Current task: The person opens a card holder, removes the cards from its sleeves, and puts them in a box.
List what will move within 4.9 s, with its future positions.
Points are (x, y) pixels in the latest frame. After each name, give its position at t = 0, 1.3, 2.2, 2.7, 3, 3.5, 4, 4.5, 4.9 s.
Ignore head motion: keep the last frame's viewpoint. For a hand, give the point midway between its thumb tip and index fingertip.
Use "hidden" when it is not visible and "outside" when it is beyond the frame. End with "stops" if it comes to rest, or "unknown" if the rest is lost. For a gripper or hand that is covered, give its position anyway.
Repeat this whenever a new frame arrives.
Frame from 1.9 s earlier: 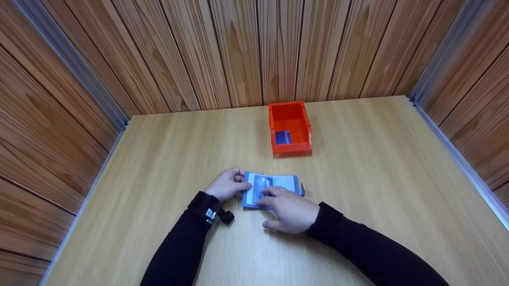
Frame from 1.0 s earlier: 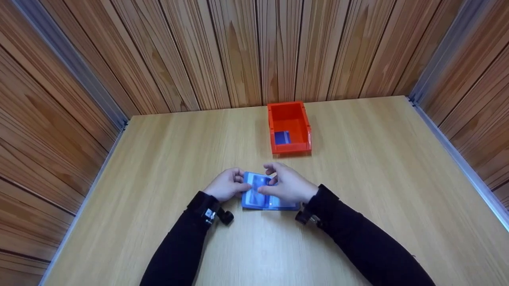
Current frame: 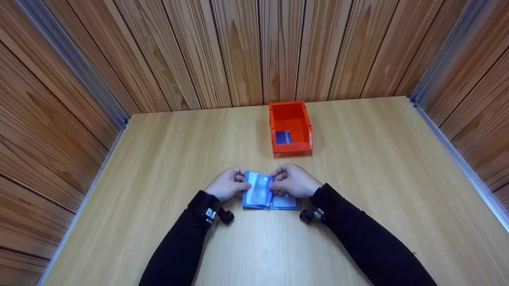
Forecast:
dark blue patterned card: (263, 190) (288, 162) (285, 129) (282, 136) stops
right hand: (275, 183) (296, 151) (294, 120) (289, 127) (282, 123) (281, 184) (286, 189) stops

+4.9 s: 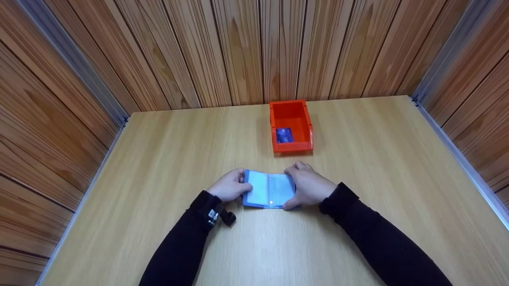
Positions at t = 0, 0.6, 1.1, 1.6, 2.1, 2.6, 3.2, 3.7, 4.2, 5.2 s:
blue card with black stripe: hidden hidden hidden hidden hidden (280, 186) (261, 191) stops
right hand: (287, 190) (286, 191) (286, 193) (286, 191) (283, 178) (274, 178) (265, 210) (268, 182) (274, 179) (275, 179)

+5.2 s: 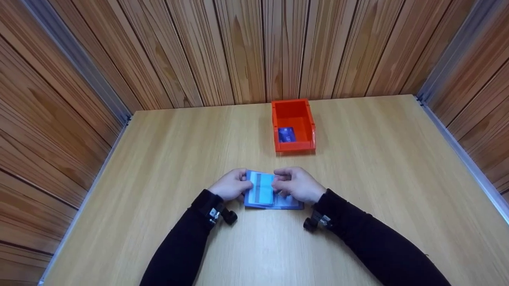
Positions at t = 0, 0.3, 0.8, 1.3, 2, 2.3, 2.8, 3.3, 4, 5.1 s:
blue card with black stripe: (264, 189) (264, 190) (265, 190) (275, 189) (293, 170) (299, 151) (294, 119) (289, 126) hidden (294, 135)
right hand: (277, 178) (276, 181) (276, 184) (285, 180) (303, 158) (312, 141) (303, 110) (297, 117) (289, 125) (290, 190)

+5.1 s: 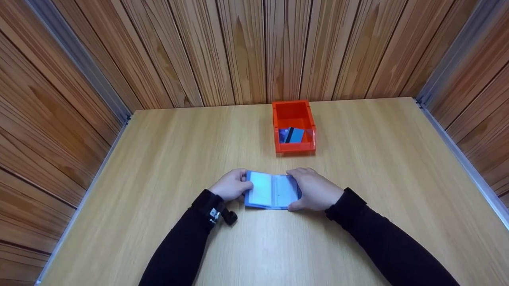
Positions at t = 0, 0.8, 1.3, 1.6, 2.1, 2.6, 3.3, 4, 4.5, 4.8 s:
left hand: (256, 186) (256, 182) (260, 174) (260, 175) (262, 174) (262, 178) (263, 180) stops
right hand: (290, 191) (289, 190) (290, 187) (288, 184) (271, 207) (270, 212) (282, 185) (285, 185) stops

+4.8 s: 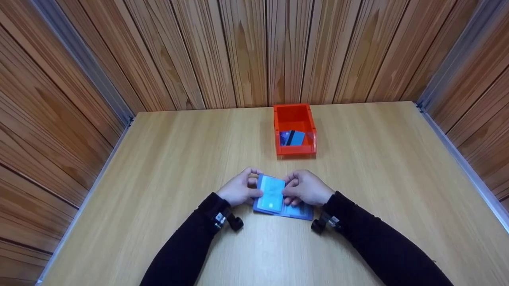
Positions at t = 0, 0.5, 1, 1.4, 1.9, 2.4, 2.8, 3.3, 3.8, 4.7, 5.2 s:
teal chip card: (274, 195) (277, 194) (288, 189) (292, 182) (301, 157) (297, 121) (290, 131) (286, 139) stops
right hand: (287, 189) (291, 188) (298, 179) (300, 172) (314, 151) (307, 115) (299, 123) (294, 130) (299, 148) (299, 186) (298, 181)

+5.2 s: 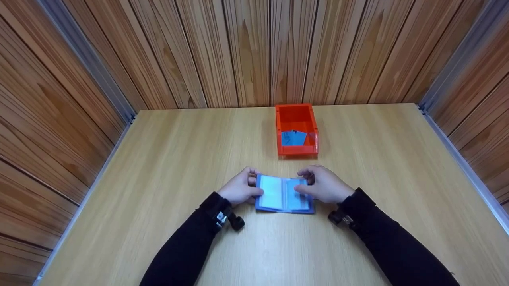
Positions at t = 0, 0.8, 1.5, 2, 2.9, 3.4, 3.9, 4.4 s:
light blue chip card: (297, 194) (296, 193) (272, 192) stops
right hand: (300, 182) (301, 175) (278, 210) (277, 212) (293, 177) (289, 182) (287, 186) (286, 187)

